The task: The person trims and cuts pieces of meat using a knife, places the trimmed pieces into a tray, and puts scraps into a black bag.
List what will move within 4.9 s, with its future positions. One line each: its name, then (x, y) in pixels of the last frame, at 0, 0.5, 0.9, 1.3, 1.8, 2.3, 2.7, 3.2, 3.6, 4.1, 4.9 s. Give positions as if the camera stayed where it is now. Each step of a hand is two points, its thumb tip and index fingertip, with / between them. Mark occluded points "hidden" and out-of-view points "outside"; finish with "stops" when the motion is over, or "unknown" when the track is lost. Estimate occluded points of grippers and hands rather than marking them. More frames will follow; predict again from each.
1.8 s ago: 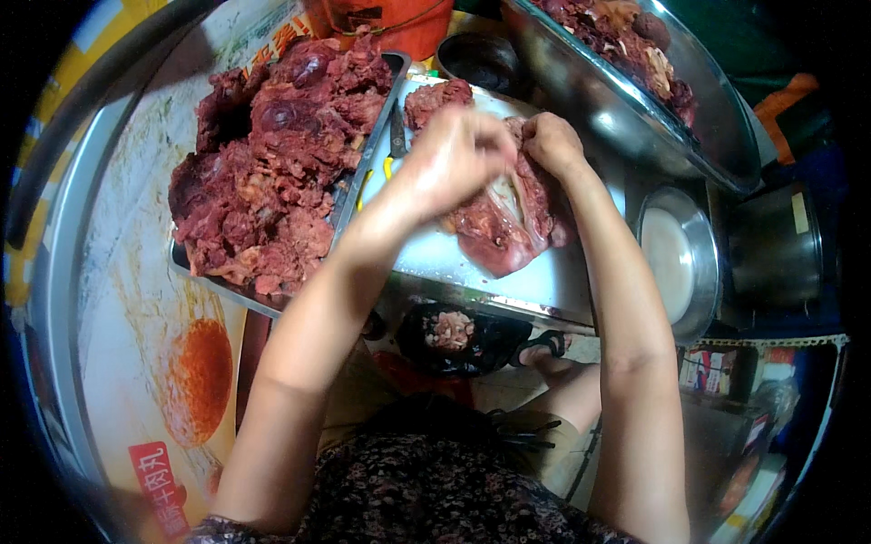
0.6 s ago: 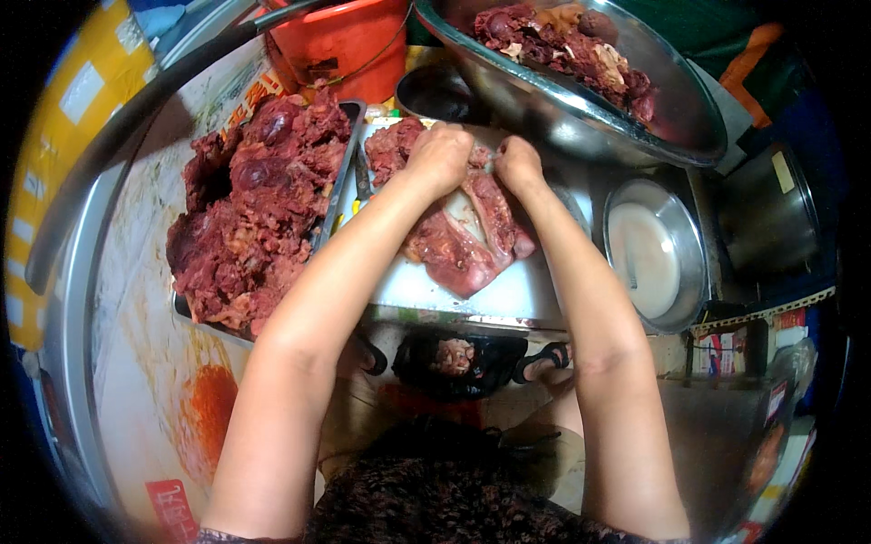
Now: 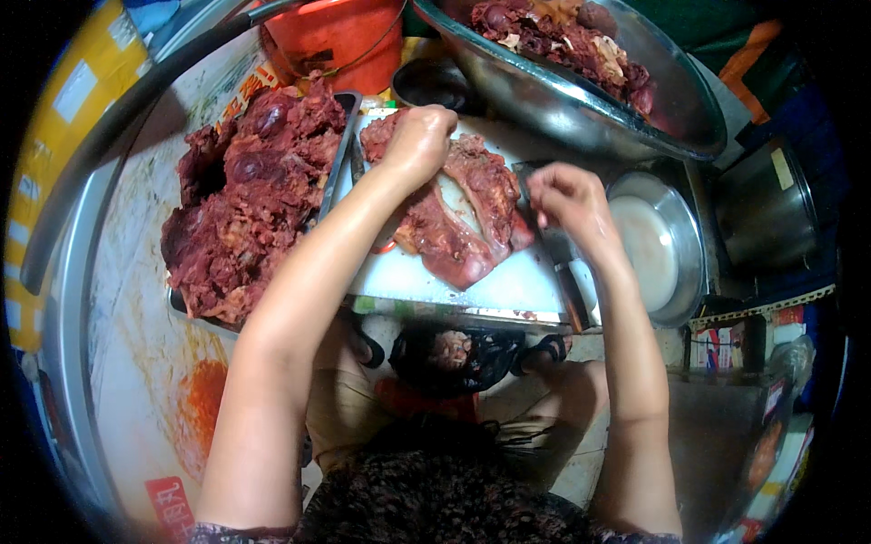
meat piece with orange-brown skin: (490, 190) (490, 190) (490, 190) (490, 190) (490, 190) (490, 190) (490, 190) (490, 190) (486, 180) (473, 166) (445, 237)
small steel knife with tweezer end: hidden hidden hidden hidden hidden (690, 244) (708, 254) (674, 259) (671, 248) (674, 260) (522, 265)
left hand: (448, 137)/(451, 134) (448, 356)/(455, 352) (599, 306)/(622, 291) (607, 239)/(610, 213) (632, 250)/(635, 246) (456, 156)/(461, 153) (477, 160)/(473, 161) (497, 327)/(491, 325) (530, 235)/(530, 220) (502, 207)/(499, 192) (436, 270)/(441, 236)
right hand: (535, 194)/(528, 193) (504, 368)/(486, 351) (648, 273)/(647, 256) (646, 259)/(642, 257) (659, 269)/(659, 253) (669, 244)/(667, 239) (686, 243)/(683, 244) (661, 249)/(656, 252) (652, 249)/(656, 251) (642, 252)/(649, 247) (493, 290)/(497, 248)

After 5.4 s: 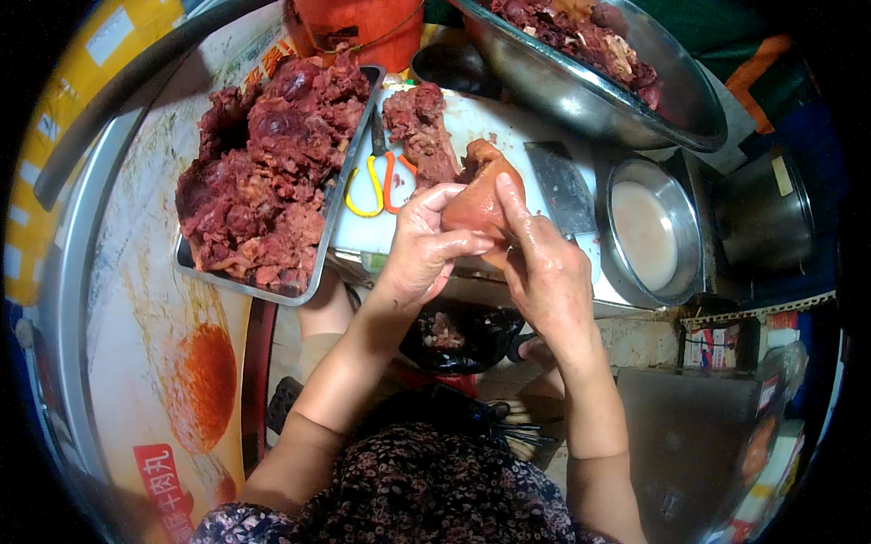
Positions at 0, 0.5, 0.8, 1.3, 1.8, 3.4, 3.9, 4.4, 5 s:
meat piece with orange-brown skin: (479, 193) (485, 200) (487, 202) (492, 208) (494, 210) (468, 198) (485, 193) (473, 196) (474, 199)
small steel knife with tweezer end: (509, 239) (515, 241) (511, 273) (594, 258) (591, 248) (722, 193) (653, 218) (502, 275) (532, 272)
left hand: (487, 239)/(486, 191) (488, 251)/(482, 202) (489, 252)/(483, 206) (499, 267)/(485, 212) (500, 276)/(489, 219) (468, 231)/(477, 193) (486, 239)/(483, 201) (483, 254)/(470, 205) (483, 262)/(474, 213)
right hand: (508, 254)/(502, 181) (518, 263)/(515, 185) (524, 289)/(510, 212) (529, 245)/(550, 230) (524, 237)/(544, 226) (702, 187)/(693, 181) (605, 217)/(610, 198) (520, 283)/(494, 207) (518, 281)/(509, 204)

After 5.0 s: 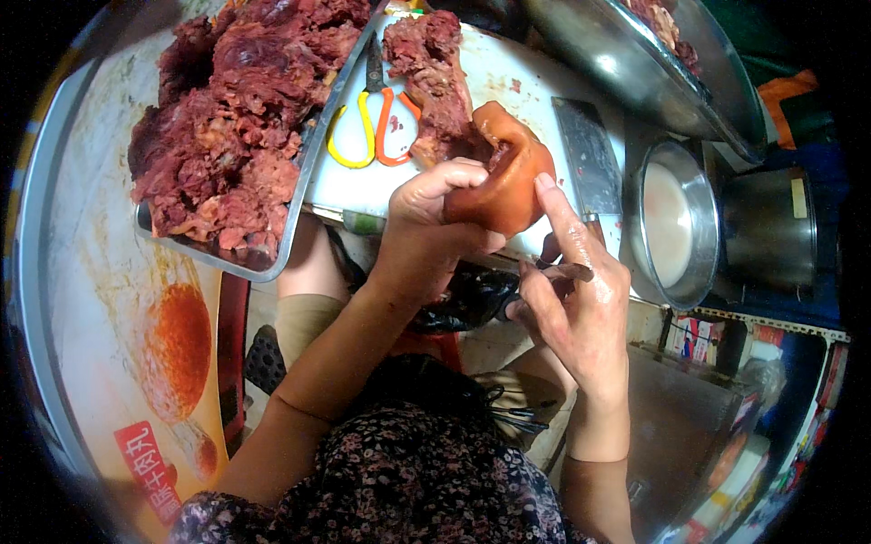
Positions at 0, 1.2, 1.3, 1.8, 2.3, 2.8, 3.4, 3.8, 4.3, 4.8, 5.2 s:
meat piece with orange-brown skin: (508, 173) (510, 183) (513, 182) (512, 185) (514, 188) (513, 189) (514, 190) (511, 188) (514, 190) (357, 151) (463, 185)
small steel knife with tweezer end: (561, 272) (650, 200) (657, 203) (647, 207) (644, 206) (643, 210) (642, 212) (657, 218) (660, 219) (633, 239) (512, 263)
left hand: (498, 245)/(495, 182) (490, 261)/(487, 195) (490, 260)/(485, 194) (494, 262)/(490, 192) (496, 263)/(495, 198) (496, 264)/(491, 192) (495, 264)/(493, 196) (496, 266)/(496, 191) (496, 264)/(495, 190) (309, 214)/(351, 102) (441, 194)/(459, 154)
right hand: (540, 275)/(546, 181) (568, 193)/(588, 176) (575, 194)/(598, 175) (568, 196)/(590, 183) (564, 198)/(584, 186) (562, 199)/(582, 192) (567, 200)/(585, 193) (582, 206)/(599, 200) (587, 205)/(607, 198) (551, 246)/(574, 206) (502, 283)/(496, 197)

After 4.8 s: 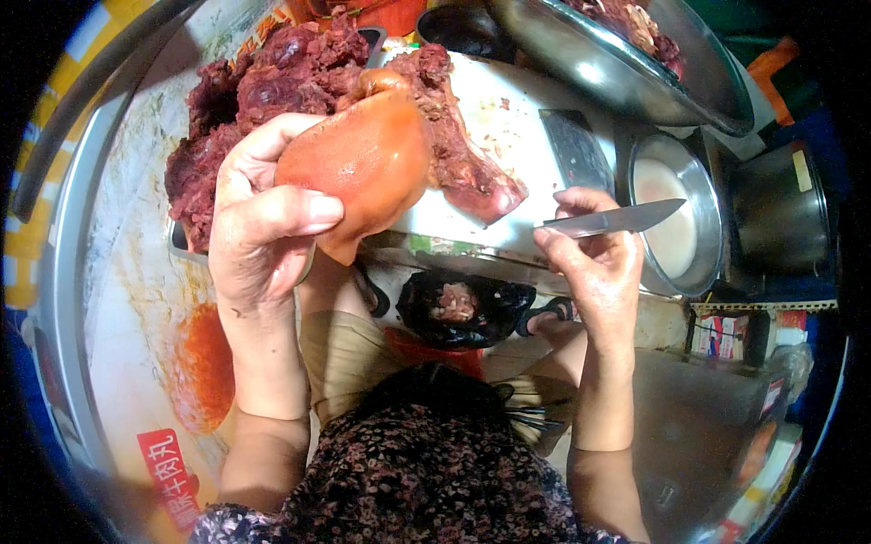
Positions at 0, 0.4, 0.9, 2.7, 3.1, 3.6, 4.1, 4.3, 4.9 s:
meat piece with orange-brown skin: (358, 160) (458, 193) (452, 190) (463, 191) stops
small steel knife with tweezer end: (612, 220) (507, 257) (498, 227) (567, 161) (569, 161) (573, 165) (503, 232) (552, 214) (554, 163)
left hand: (325, 205)/(352, 127) (438, 201)/(453, 168) (435, 219)/(434, 169) (450, 215)/(451, 178) (450, 221)/(451, 180) (450, 220)/(450, 179) (456, 216)/(453, 173) (458, 218)/(453, 175) (458, 225)/(458, 182)
right hand: (538, 236)/(555, 199) (502, 278)/(485, 199) (490, 250)/(491, 169) (513, 174)/(524, 167) (509, 172)/(520, 169) (513, 174)/(523, 172) (504, 242)/(483, 179) (506, 226)/(508, 191) (494, 185)/(504, 177)

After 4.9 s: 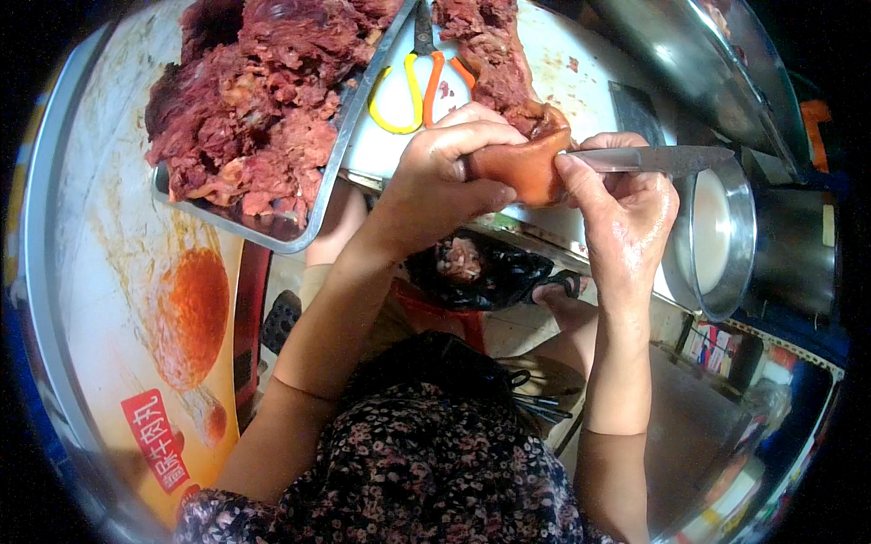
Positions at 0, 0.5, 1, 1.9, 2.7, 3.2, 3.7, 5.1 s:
small steel knife with tweezer end: (645, 159) (687, 175) (725, 216) (575, 183) (581, 186) (654, 131) stops
left hand: (511, 200)/(521, 147) (525, 195)/(520, 138) (514, 173)/(510, 120) (491, 184)/(495, 124) (492, 190)/(510, 130) (507, 191)/(519, 136) stops
right hand: (569, 163)/(580, 156) (637, 157)/(644, 152) (684, 218)/(707, 178) (549, 239)/(571, 135) (560, 237)/(565, 148) (589, 133)/(597, 126) (593, 136)/(604, 127) (591, 131)/(597, 130)

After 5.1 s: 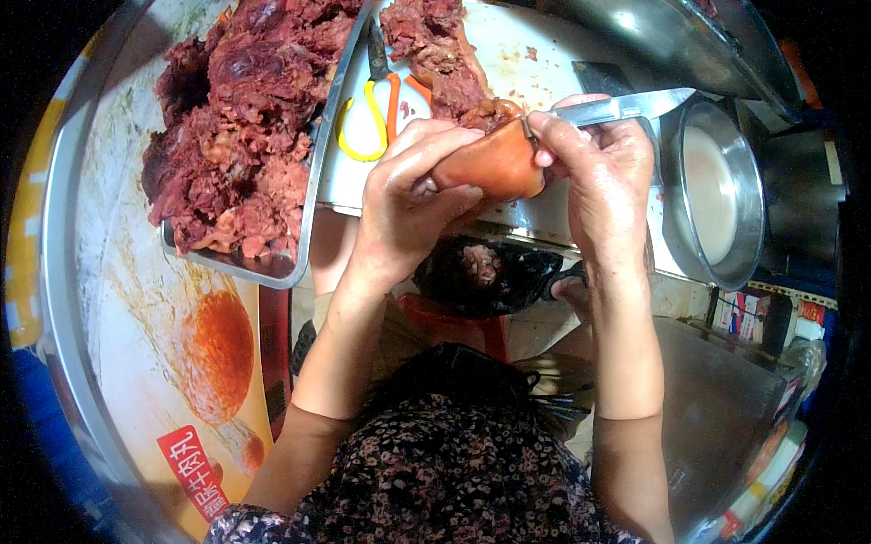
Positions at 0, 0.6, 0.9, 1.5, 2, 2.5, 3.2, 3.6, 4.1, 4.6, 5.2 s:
small steel knife with tweezer end: (612, 109) (618, 113) (615, 111) (621, 110) (605, 103) (621, 110) (639, 140) (540, 215) (555, 206) (562, 212) (633, 140)
left hand: (479, 198)/(471, 139) (481, 199)/(469, 139) (485, 198)/(471, 138) (486, 198)/(472, 138) (490, 198)/(470, 139) (488, 196)/(472, 137) (483, 192)/(473, 133) (492, 183)/(477, 121) (497, 179)/(483, 119) (495, 184)/(489, 125) (502, 195)/(492, 131)
right hand: (544, 119)/(551, 117) (547, 126)/(555, 118) (545, 120)/(552, 121) (547, 113)/(554, 114) (541, 118)/(549, 114) (542, 120)/(555, 118) (565, 167)/(574, 131) (551, 239)/(523, 143) (555, 237)/(545, 143) (557, 240)/(548, 158) (556, 147)/(571, 140)

